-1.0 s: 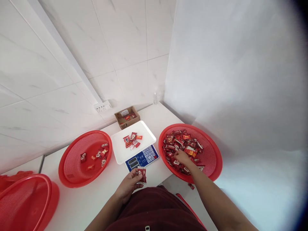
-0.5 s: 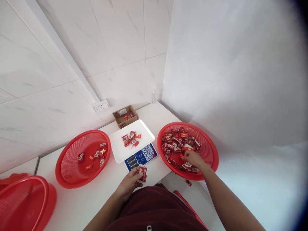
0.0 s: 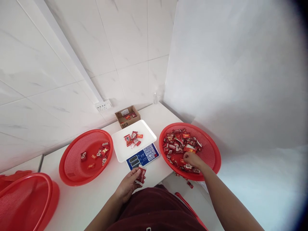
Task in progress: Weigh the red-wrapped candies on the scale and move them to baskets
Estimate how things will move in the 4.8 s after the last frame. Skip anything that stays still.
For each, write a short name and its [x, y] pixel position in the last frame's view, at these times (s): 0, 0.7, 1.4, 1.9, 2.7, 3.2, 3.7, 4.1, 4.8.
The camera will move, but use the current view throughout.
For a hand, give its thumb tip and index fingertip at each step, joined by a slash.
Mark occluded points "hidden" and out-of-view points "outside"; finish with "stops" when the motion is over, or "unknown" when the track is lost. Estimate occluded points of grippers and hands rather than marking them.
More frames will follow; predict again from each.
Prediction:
red plastic basket: [86, 157] [86, 157] [86, 157] [86, 157] [86, 157] [82, 170] [66, 221] outside outside
red plastic basket: [24, 204] [24, 204] [24, 204] [24, 204] [24, 204] [24, 204] [10, 194] [72, 161] [79, 158]
small bunch of red candies: [140, 176] [135, 176] [128, 178] [133, 174] [152, 171] [163, 162] [164, 162] [161, 162] [170, 158]
left hand: [140, 168]/[143, 171] [136, 168]/[136, 171] [130, 174]/[130, 173] [135, 169]/[136, 169] [134, 171]/[131, 162] [65, 188]/[44, 189] [37, 211]/[48, 195] [47, 198]/[64, 182] [104, 161]/[104, 158]
right hand: [185, 161]/[184, 160] [182, 157]/[181, 157] [140, 146]/[141, 146] [182, 151]/[182, 150] [151, 166]/[151, 166] [163, 158]/[163, 158] [164, 157]/[164, 158] [161, 158]/[161, 158] [172, 155]/[173, 155]

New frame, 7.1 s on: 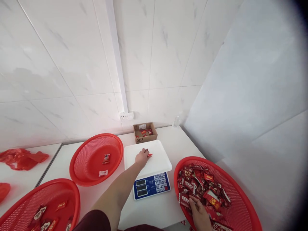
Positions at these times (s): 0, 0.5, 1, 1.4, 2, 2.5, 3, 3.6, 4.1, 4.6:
small bunch of red candies: [185, 201] [189, 196] [166, 188] [159, 204] [150, 185] [139, 162] stops
handful of red and orange candies: [147, 154] [109, 158] [103, 167] stops
left hand: [150, 156]/[150, 156] [113, 154]/[112, 156] [155, 189]/[156, 185] [159, 196]/[158, 206] [149, 179]/[150, 185] [140, 166]/[133, 161] [147, 191]/[146, 189] [152, 191]/[150, 190] [150, 193]/[148, 193] [149, 196]/[147, 194]
right hand: [190, 198]/[189, 197] [193, 197]/[195, 196] [165, 190]/[164, 185] [161, 203]/[160, 203] [172, 197]/[169, 193] [198, 206]/[196, 203] [184, 195]/[180, 183] [203, 197]/[201, 199] [185, 202]/[184, 189] [191, 206]/[189, 190]

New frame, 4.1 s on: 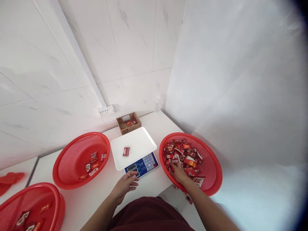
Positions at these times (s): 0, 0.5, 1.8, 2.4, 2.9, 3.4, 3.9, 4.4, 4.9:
bunch of red candy packets: hidden hidden [155, 175] [149, 173] [136, 172] [138, 174] [143, 176] [142, 176] [127, 154]
left hand: [138, 174]/[138, 174] [137, 176]/[137, 175] [149, 174]/[147, 176] [145, 170]/[144, 172] [136, 169]/[135, 172] [137, 171]/[136, 173] [143, 172]/[141, 174] [145, 172]/[140, 175] [123, 152]/[121, 155]
right hand: [171, 172]/[170, 162] [176, 173]/[174, 162] [148, 179]/[147, 174] [146, 180]/[144, 167] [176, 166]/[173, 161] [174, 158]/[168, 141] [154, 175]/[151, 169] [146, 188]/[152, 185] [174, 157]/[171, 160]

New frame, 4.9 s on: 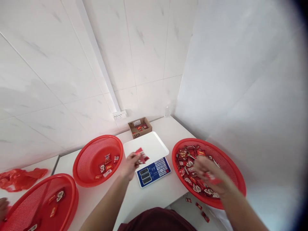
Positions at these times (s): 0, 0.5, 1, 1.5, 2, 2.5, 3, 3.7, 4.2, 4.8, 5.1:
bunch of red candy packets: [141, 156] [142, 153] [146, 150] stops
bunch of red and white candies: hidden hidden hidden hidden hidden hidden [198, 172] [158, 170] [140, 159] [143, 155] [139, 152]
left hand: [138, 153]/[136, 156] [145, 151]/[141, 152] [144, 157]/[143, 151] [147, 163]/[148, 158] [148, 183]/[148, 180] [151, 183]/[152, 180] [152, 184]/[152, 181] [157, 169]/[153, 170] [141, 156]/[138, 157] [144, 153]/[141, 154] [137, 148]/[134, 148]
right hand: [190, 159]/[187, 162] [177, 174]/[185, 181] [177, 175]/[185, 183] [191, 164]/[192, 172] [188, 173]/[184, 163] [185, 177]/[180, 166] [195, 172]/[192, 169] [168, 168]/[166, 167] [161, 171]/[160, 169] [171, 179]/[170, 177] [174, 180]/[172, 178]

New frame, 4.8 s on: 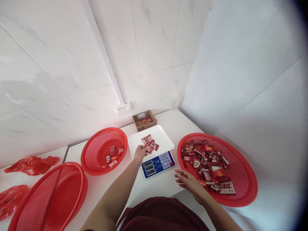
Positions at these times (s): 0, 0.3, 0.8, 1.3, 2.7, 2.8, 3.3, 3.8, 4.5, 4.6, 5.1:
left hand: [149, 147]/[145, 147] [141, 142]/[139, 141] [148, 151]/[147, 144] [153, 153]/[151, 144] [128, 160]/[123, 153] [124, 161]/[120, 155] [127, 162]/[123, 157] [151, 165]/[147, 157] [157, 167]/[155, 160] [157, 168]/[154, 161] [143, 168]/[142, 162]
right hand: [176, 174]/[175, 172] [179, 175]/[177, 172] [190, 171]/[188, 168] [191, 172]/[190, 168] [210, 170]/[210, 166] [211, 171]/[211, 166] [204, 170]/[203, 162] [200, 170]/[199, 158] [209, 173]/[206, 162] [208, 173]/[204, 164] [206, 175]/[202, 169]

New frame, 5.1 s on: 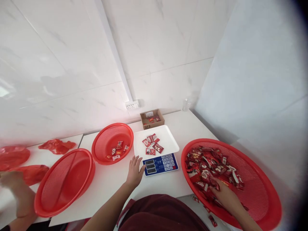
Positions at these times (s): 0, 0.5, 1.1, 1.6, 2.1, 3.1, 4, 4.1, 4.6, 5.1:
red plastic basket: [64, 182] [64, 182] [64, 182] [95, 144] [109, 148] stops
red plastic basket: [113, 144] [110, 145] [108, 156] [59, 171] stops
bunch of red candy packets: [154, 142] [154, 142] [154, 142] [154, 142] [154, 142] [155, 143] [113, 154] stops
bunch of red and white candies: [149, 148] [149, 148] [149, 148] [149, 148] [149, 148] [149, 148] [157, 149] [158, 150] [139, 138] hidden
left hand: [143, 165]/[143, 159] [113, 158]/[111, 155] [92, 160]/[90, 157] [81, 166]/[92, 160] [98, 155]/[105, 151] [156, 139]/[155, 138] [158, 150]/[158, 143] [162, 151]/[161, 146] [142, 139]/[139, 141] [130, 146]/[128, 142]
right hand: [211, 185]/[208, 178] [198, 186]/[198, 182] [199, 186]/[198, 183] [199, 187]/[198, 184] [199, 186]/[198, 184] [199, 187]/[197, 185] [199, 186]/[197, 185] [199, 186]/[197, 185] [199, 186]/[195, 184] [194, 176]/[190, 164]

